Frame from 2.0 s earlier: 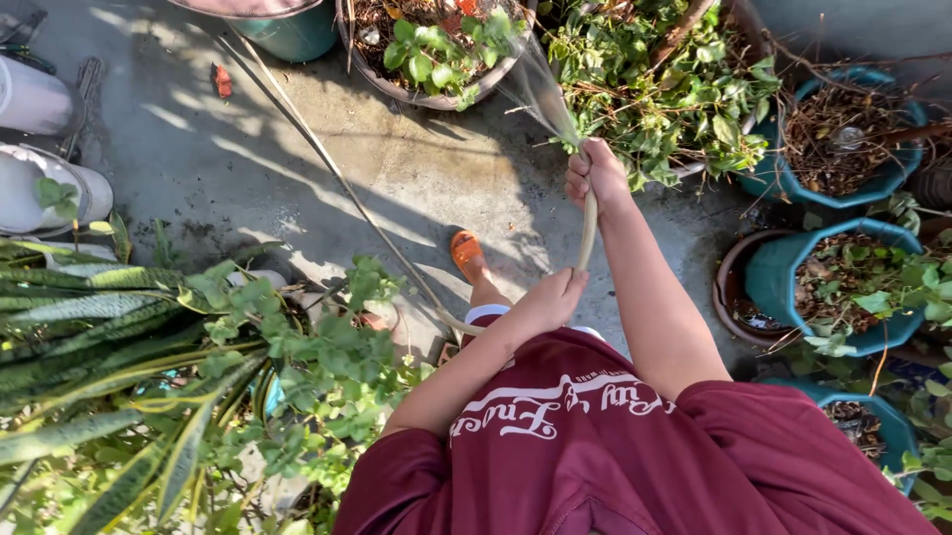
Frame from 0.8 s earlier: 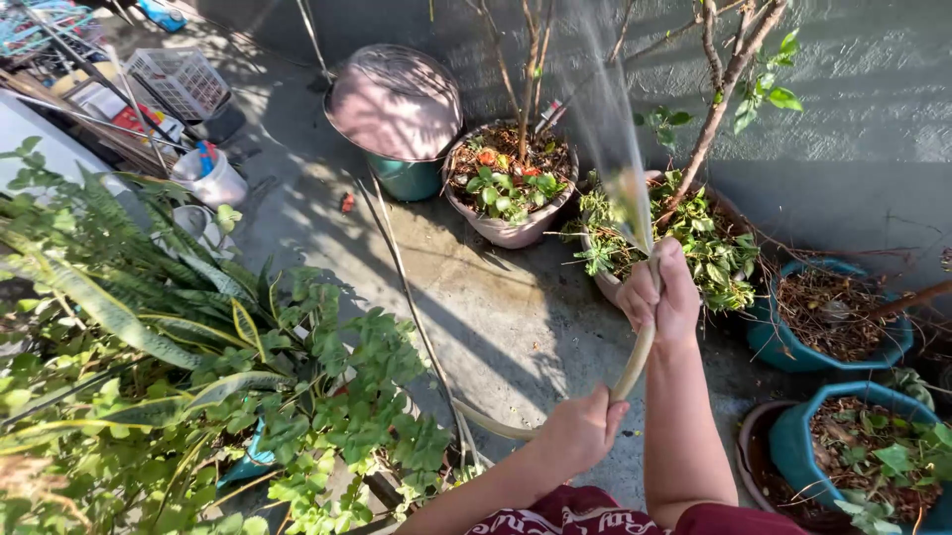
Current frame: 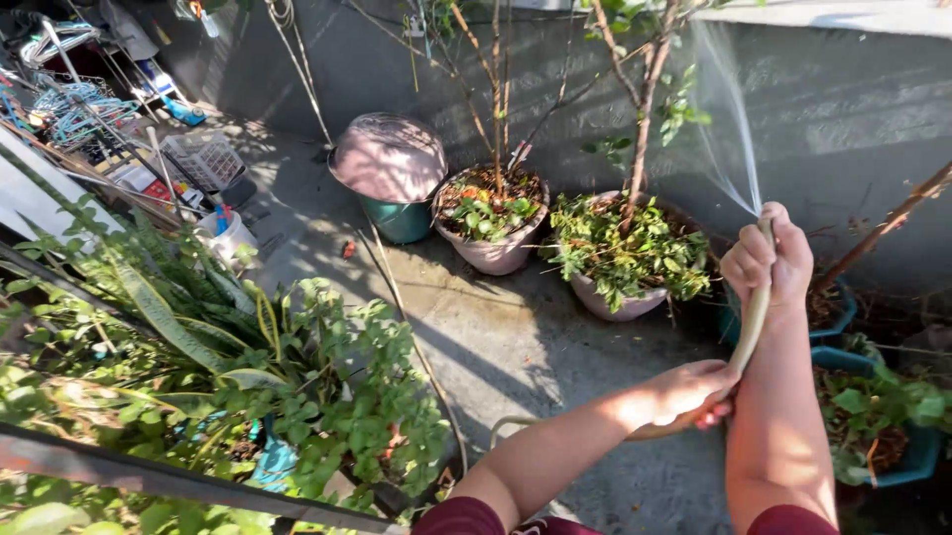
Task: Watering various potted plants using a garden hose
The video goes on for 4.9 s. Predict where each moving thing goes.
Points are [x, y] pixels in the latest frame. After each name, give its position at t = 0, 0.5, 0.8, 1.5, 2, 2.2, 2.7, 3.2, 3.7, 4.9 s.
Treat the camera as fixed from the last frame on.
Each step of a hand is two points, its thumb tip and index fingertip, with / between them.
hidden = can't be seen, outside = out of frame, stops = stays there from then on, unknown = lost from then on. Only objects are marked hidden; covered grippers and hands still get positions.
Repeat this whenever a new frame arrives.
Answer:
beige garden hose: [750, 330] outside outside outside outside outside [924, 82] [905, 101] [932, 117] outside
left hand: [740, 370]/[731, 389] outside outside outside outside outside [925, 113]/[926, 142] [910, 133]/[915, 153] [931, 153]/[942, 174] outside
right hand: [779, 218]/[769, 215] outside outside outside outside [939, 23]/[942, 20] [891, 2]/outside [870, 33]/[868, 30] [891, 46]/[894, 52] [916, 55]/[925, 57]

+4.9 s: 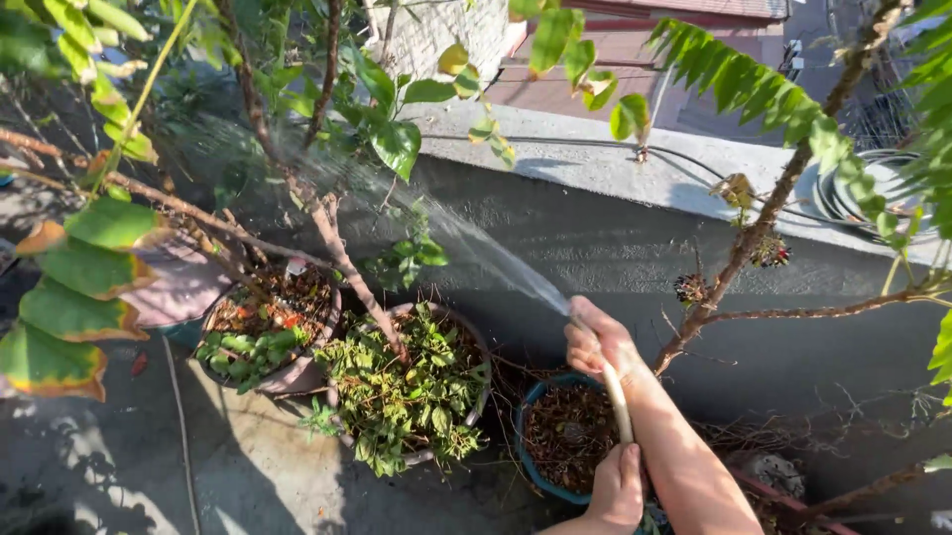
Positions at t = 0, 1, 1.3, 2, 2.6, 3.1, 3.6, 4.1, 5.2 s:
beige garden hose: [619, 404] [653, 311] [656, 318] [624, 354] [451, 449] outside outside outside outside
left hand: [630, 443]/[640, 463] [666, 344]/[678, 367] [666, 351]/[678, 375] [625, 392]/[635, 425] [457, 499]/[475, 514] outside outside outside outside
right hand: [575, 307]/[580, 316] [615, 216]/[618, 227] [622, 224]/[627, 238] [600, 256]/[604, 265] [426, 331]/[425, 337] [193, 483]/[182, 500] [48, 506]/[39, 534] outside [372, 475]/[362, 493]

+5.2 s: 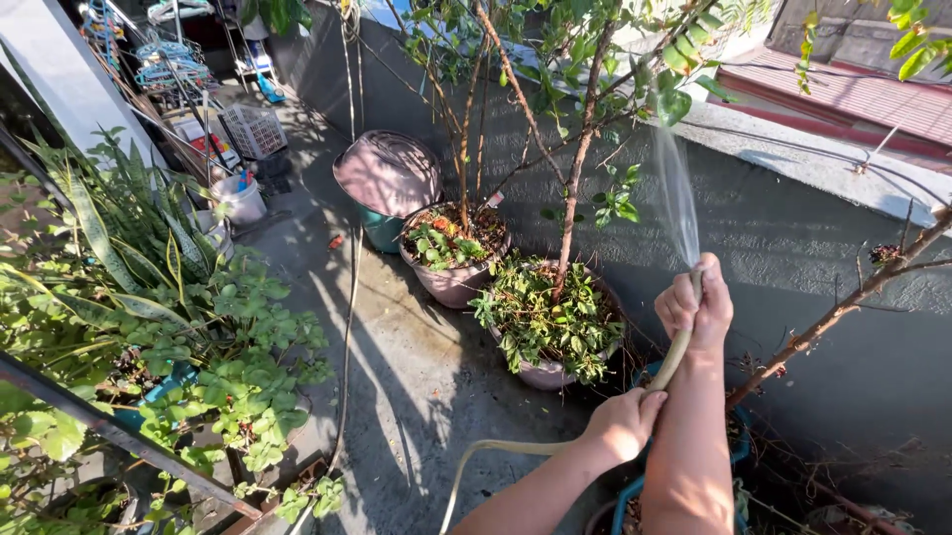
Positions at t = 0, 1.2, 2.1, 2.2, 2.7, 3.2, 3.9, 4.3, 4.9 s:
beige garden hose: [672, 360] [733, 271] [729, 266] [727, 269] [686, 304] [594, 310] [465, 328] [461, 329] [467, 345]
left hand: [661, 393]/[650, 410] [710, 317]/[708, 323] [711, 306]/[706, 316] [712, 308]/[707, 318] [684, 331]/[691, 350] [593, 339]/[597, 367] [456, 342]/[456, 361] [454, 342]/[455, 364] [463, 358]/[464, 381]
right hand: [710, 268]/[700, 276] [771, 184]/[754, 184] [746, 179]/[751, 178] [752, 183]/[751, 182] [672, 234]/[675, 244] [587, 244]/[590, 247] [482, 280]/[485, 286] [473, 287]/[477, 290] [475, 293]/[479, 297]

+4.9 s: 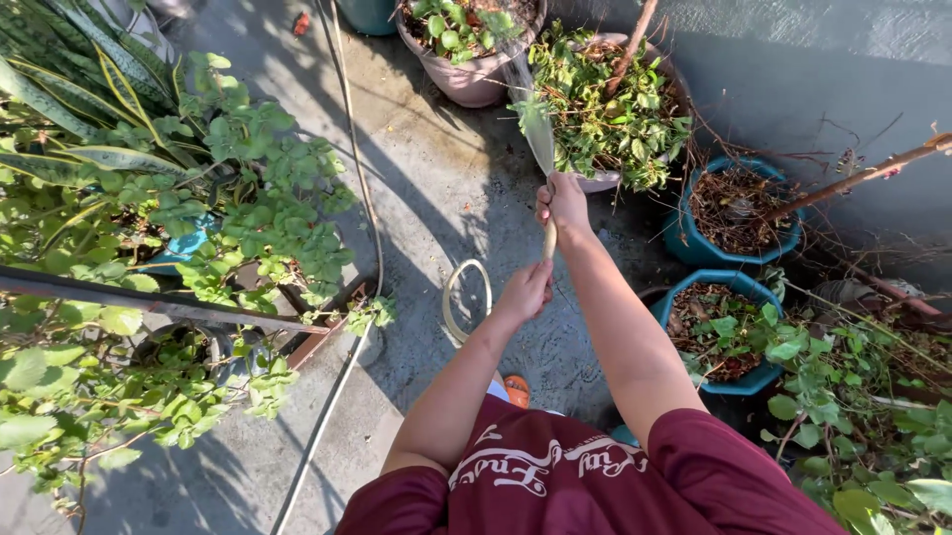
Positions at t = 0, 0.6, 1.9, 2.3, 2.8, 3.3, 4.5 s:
beige garden hose: [549, 242] [594, 244] [563, 218] [569, 173] [573, 64] [550, 108] [387, 235]
left hand: [547, 259]/[550, 283] [586, 257]/[577, 283] [557, 221]/[539, 242] [562, 180]/[557, 206] [573, 83]/[576, 112] [559, 124]/[571, 149] [399, 238]/[421, 245]
right hand: [550, 176]/[556, 181] [615, 193]/[612, 197] [607, 186]/[592, 191] [585, 131]/[583, 139] outside [528, 55]/[532, 67] [335, 211]/[349, 218]

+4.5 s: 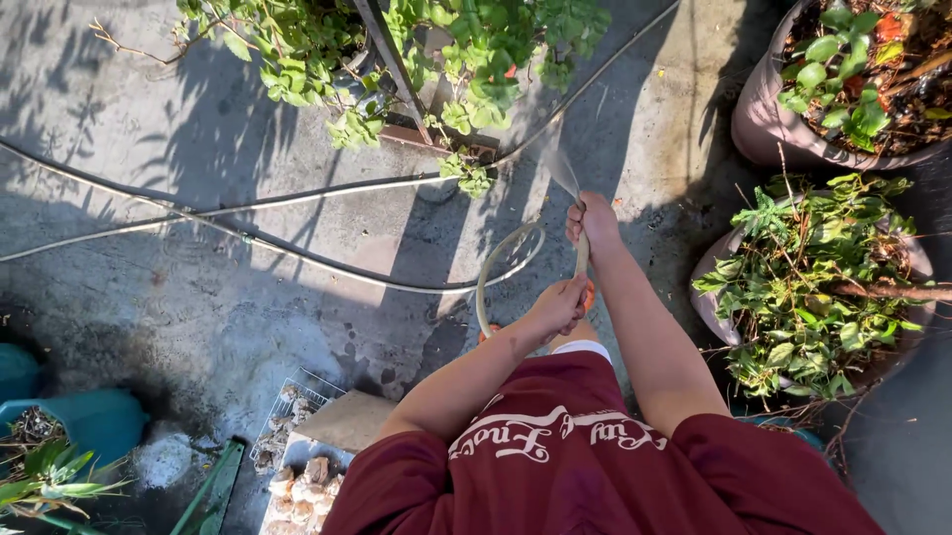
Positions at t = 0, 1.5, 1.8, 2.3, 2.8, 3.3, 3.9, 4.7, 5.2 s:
beige garden hose: [582, 257] [650, 65] [658, 18] outside outside outside outside outside outside
left hand: [584, 272]/[586, 299] [652, 69]/[653, 96] [661, 36]/[658, 69] outside outside outside outside outside outside
right hand: [586, 187]/[584, 208] [651, 19]/[653, 30] outside outside outside outside outside outside outside

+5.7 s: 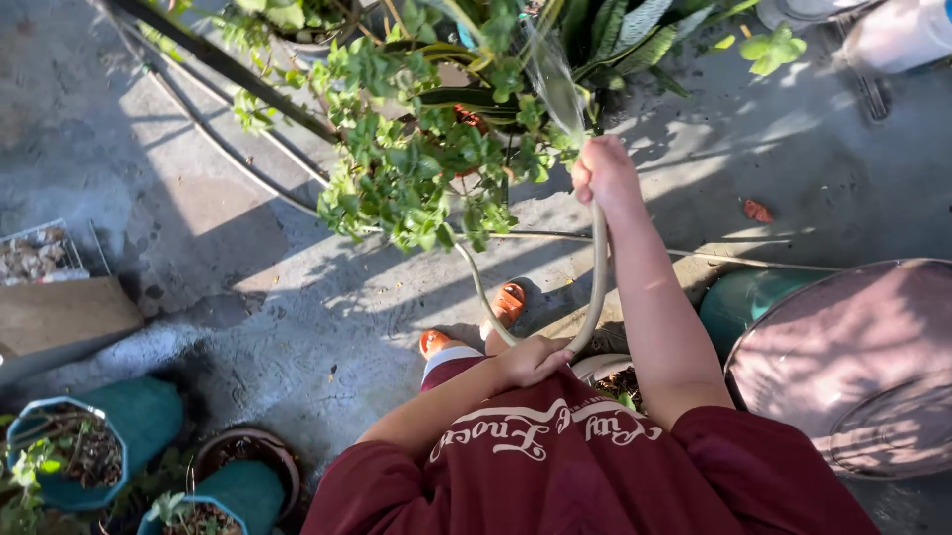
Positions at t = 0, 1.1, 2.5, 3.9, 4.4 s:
beige garden hose: [598, 285] [449, 320] [329, 308] [338, 476] outside
left hand: [569, 354]/[568, 360] [417, 377]/[406, 400] [247, 408]/[251, 420] outside outside
right hand: [584, 148]/[586, 147] [457, 216]/[454, 218] [351, 165]/[361, 176] [240, 483]/[247, 470] outside

